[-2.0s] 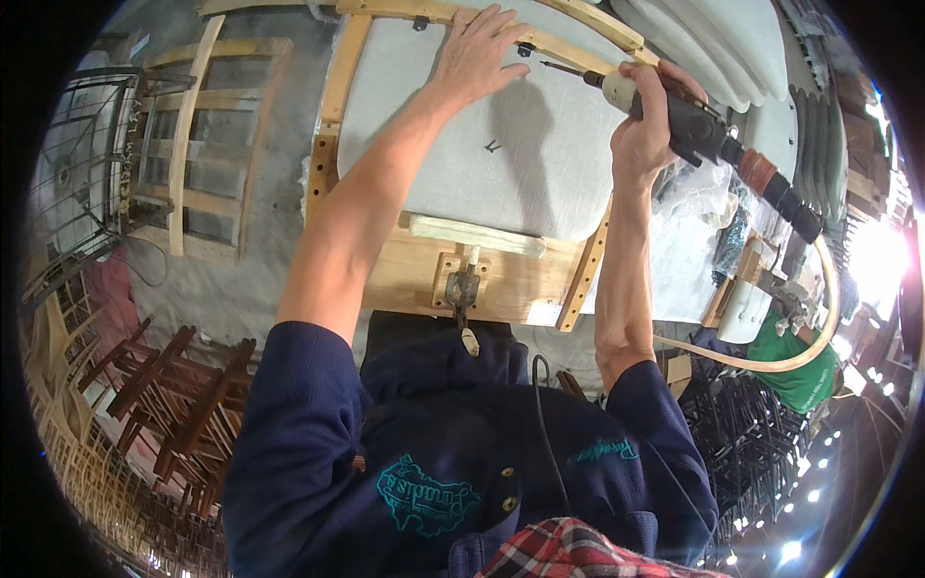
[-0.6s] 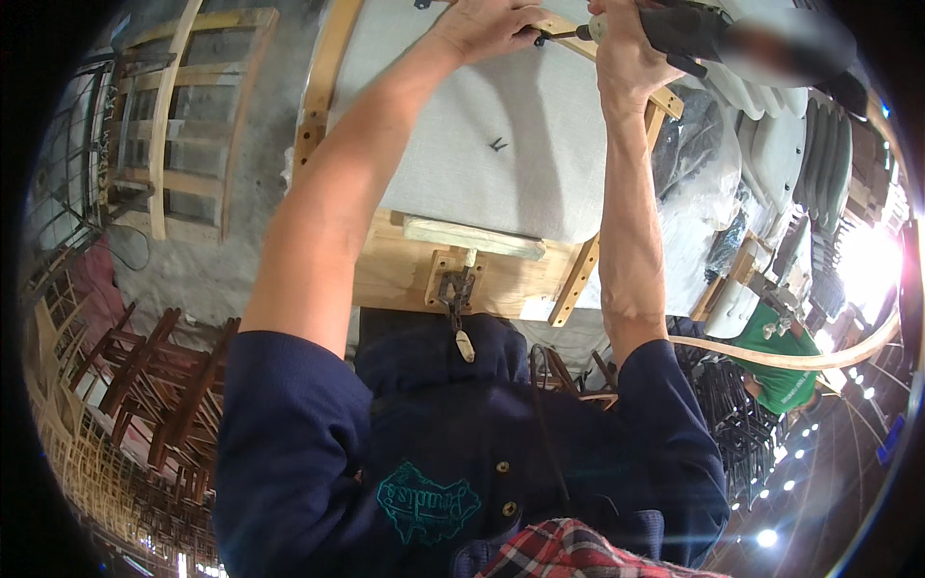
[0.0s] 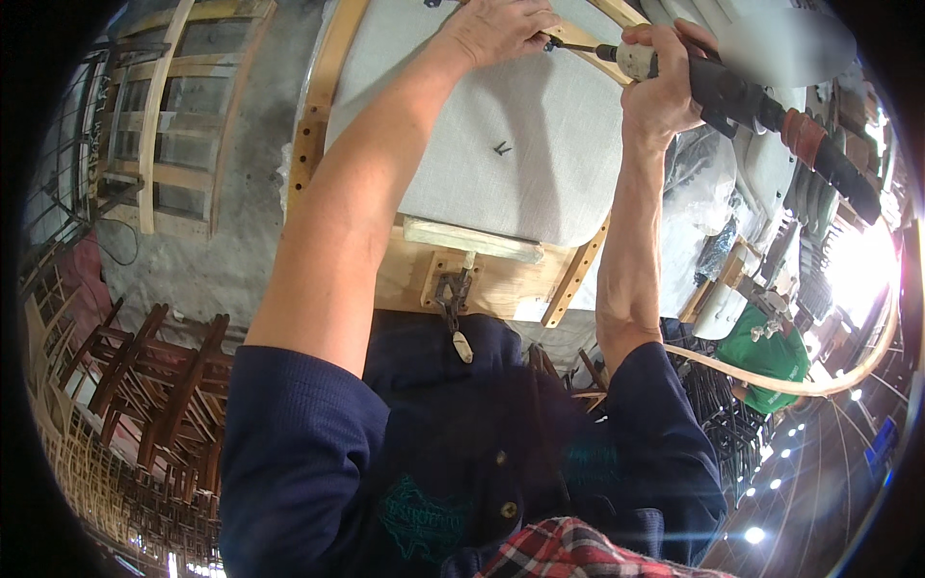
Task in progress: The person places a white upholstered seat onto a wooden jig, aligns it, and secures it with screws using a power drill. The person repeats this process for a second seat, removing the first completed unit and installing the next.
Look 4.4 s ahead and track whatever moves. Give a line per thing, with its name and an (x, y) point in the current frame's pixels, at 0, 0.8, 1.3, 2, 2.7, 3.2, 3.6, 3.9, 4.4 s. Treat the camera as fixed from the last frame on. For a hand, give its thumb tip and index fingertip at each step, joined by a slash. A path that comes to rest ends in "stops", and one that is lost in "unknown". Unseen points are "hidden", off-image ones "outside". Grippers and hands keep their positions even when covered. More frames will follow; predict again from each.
pneumatic screwdriver drill: (718, 90) (711, 80) (715, 86) (690, 55) (684, 47) (678, 46) stops
right hand: (649, 50)/(634, 28) (643, 41)/(628, 25) (649, 48)/(635, 27) (629, 19)/(647, 6) (620, 16)/(643, 6) (615, 16)/(636, 3) stops

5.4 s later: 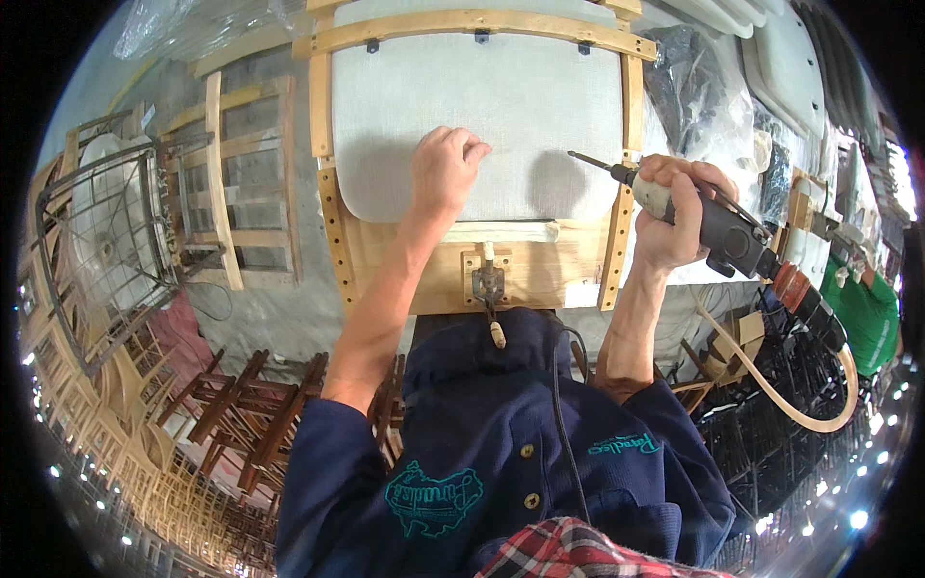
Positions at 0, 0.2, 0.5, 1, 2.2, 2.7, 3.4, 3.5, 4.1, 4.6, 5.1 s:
pneumatic screwdriver drill: (723, 231) (726, 235) (727, 242) (739, 234) (728, 109) (714, 76) (714, 67) (719, 71) (717, 74) stops
small dark screw: (488, 111) (488, 104) (488, 93) (552, 101) (588, 46) (593, 44) (584, 44) (584, 45) (585, 48) hidden hidden
left hand: (486, 146)/(474, 139) (483, 141)/(472, 141) (480, 100)/(489, 103) (532, 87)/(544, 95) (582, 57)/(573, 21) (581, 50)/(577, 22) stops
right hand: (681, 179)/(699, 158) (680, 181)/(705, 166) (693, 187)/(721, 168) (711, 179)/(740, 158) (687, 63)/(706, 62) (658, 36)/(679, 27) (651, 38)/(655, 36) (680, 44)/(679, 42) (670, 40)/(688, 29) stops

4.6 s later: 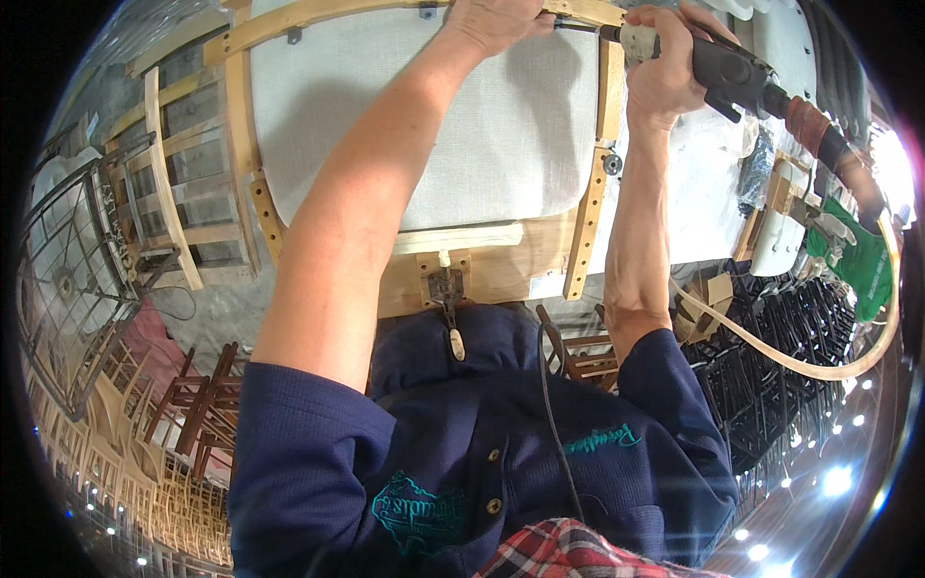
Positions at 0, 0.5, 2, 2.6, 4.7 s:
pneumatic screwdriver drill: (723, 72) (725, 78) (704, 40) (702, 35) (717, 289)
left hand: (545, 18)/outside (545, 17)/outside (545, 21)/outside (545, 24)/outside (433, 160)/(430, 146)
right hand: (667, 20)/(689, 11) (673, 23)/(695, 15) (638, 5)/(628, 11) (620, 6)/(619, 3) (666, 211)/(706, 199)

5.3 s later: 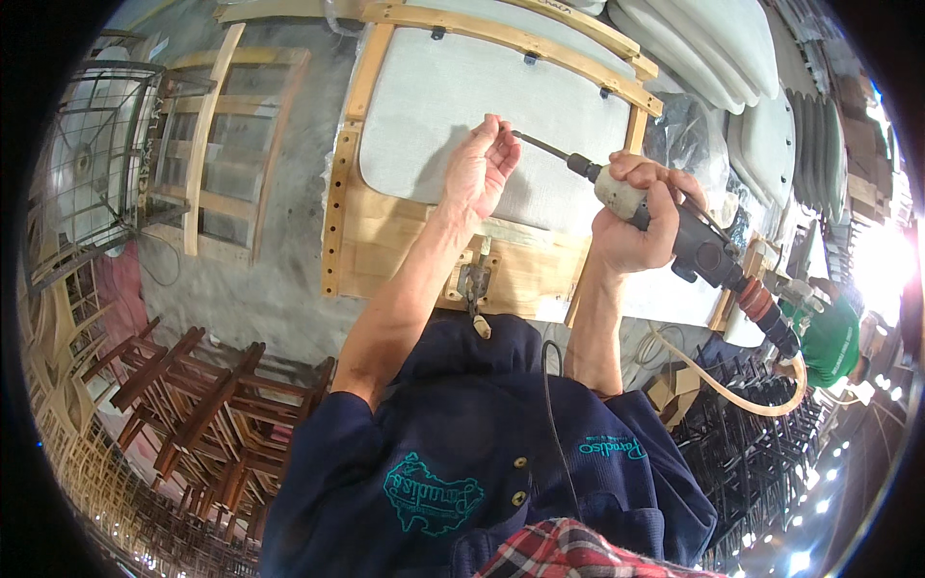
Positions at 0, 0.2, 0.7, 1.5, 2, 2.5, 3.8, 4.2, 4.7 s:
pneumatic screwdriver drill: (697, 243) (693, 232) (668, 179) (567, 21) (543, 3) outside outside outside outside
small dark screw: (510, 131) (504, 127) (493, 99) (429, 31) stops
left hand: (491, 119)/(498, 122) (490, 118)/(497, 121) (482, 90)/(491, 90) (440, 33)/(438, 12) (439, 31)/(443, 15) stops
right hand: (661, 194)/(681, 168) (651, 184)/(671, 155) (616, 126)/(631, 101) (504, 2)/outside outside outside outside outside outside

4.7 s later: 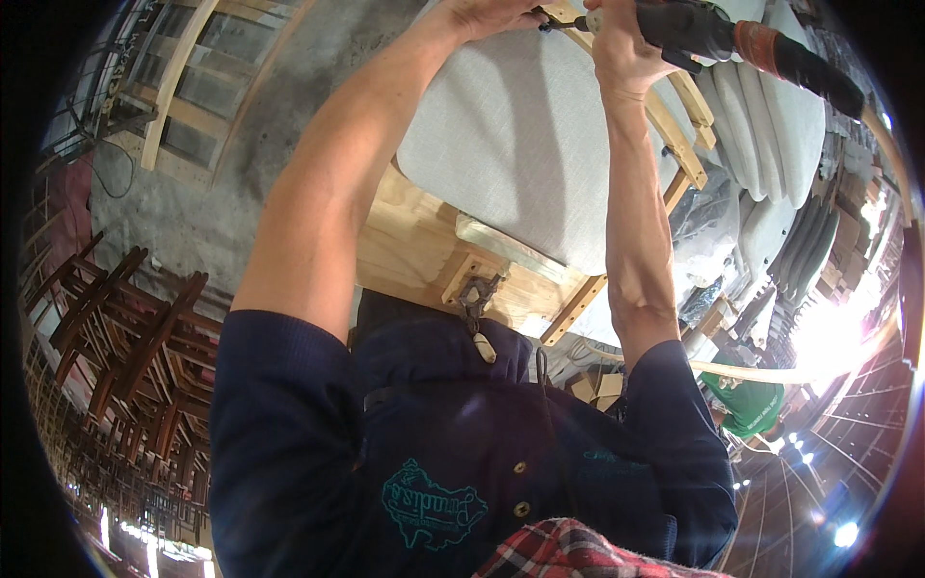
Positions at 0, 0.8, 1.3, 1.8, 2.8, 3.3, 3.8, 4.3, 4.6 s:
pneumatic screwdriver drill: (682, 29) (674, 27) (667, 26) (660, 18) (684, 418) (671, 447) (658, 409) (683, 351) (683, 326)
left hand: (543, 19)/(559, 8) (547, 18)/(558, 6) (542, 19)/(558, 4) (544, 19)/(554, 5) (529, 104)/(513, 51) (519, 121)/(508, 61) (440, 184)/(428, 127) (419, 211)/(406, 151) (426, 202)/(393, 148)
right hand: outside outside outside outside (661, 361)/(680, 357) (654, 389)/(670, 385) (653, 348)/(663, 347) (678, 287)/(683, 288) (668, 265)/(675, 266)

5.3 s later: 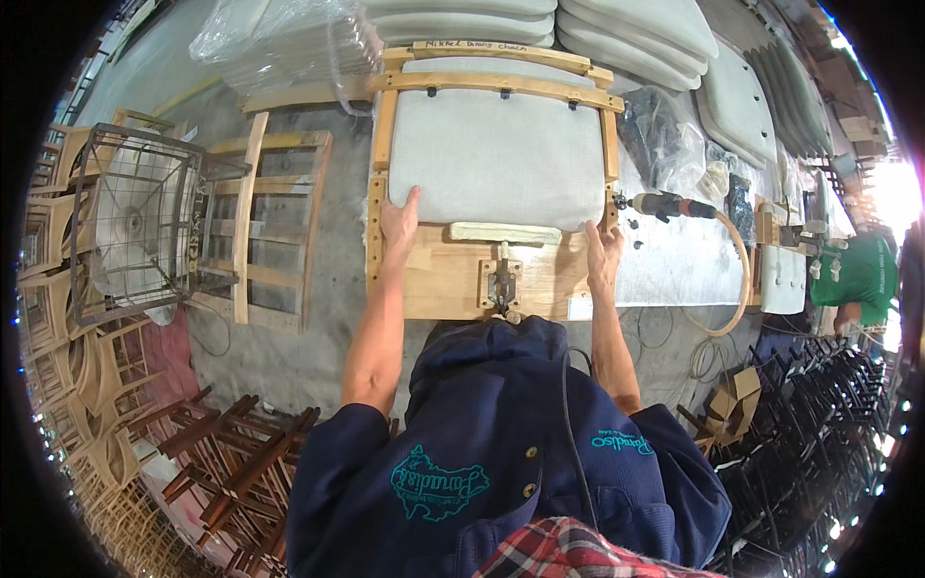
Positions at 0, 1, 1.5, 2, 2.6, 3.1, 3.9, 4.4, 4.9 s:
left hand: (417, 187)/(395, 196) (470, 240)/(448, 226) (480, 238)/(465, 214) (478, 238)/(467, 215) (477, 235)/(466, 216) (475, 235)/(464, 217) (475, 235)/(465, 218) (426, 206)/(399, 203) (426, 169)/(404, 195)
right hand: (589, 221)/(610, 224) (528, 290)/(525, 295) (473, 311)/(475, 320) (461, 308)/(453, 294) (460, 323)/(453, 306) (457, 321)/(450, 295) (467, 325)/(463, 289) (555, 228)/(569, 221) (594, 183)/(593, 200)

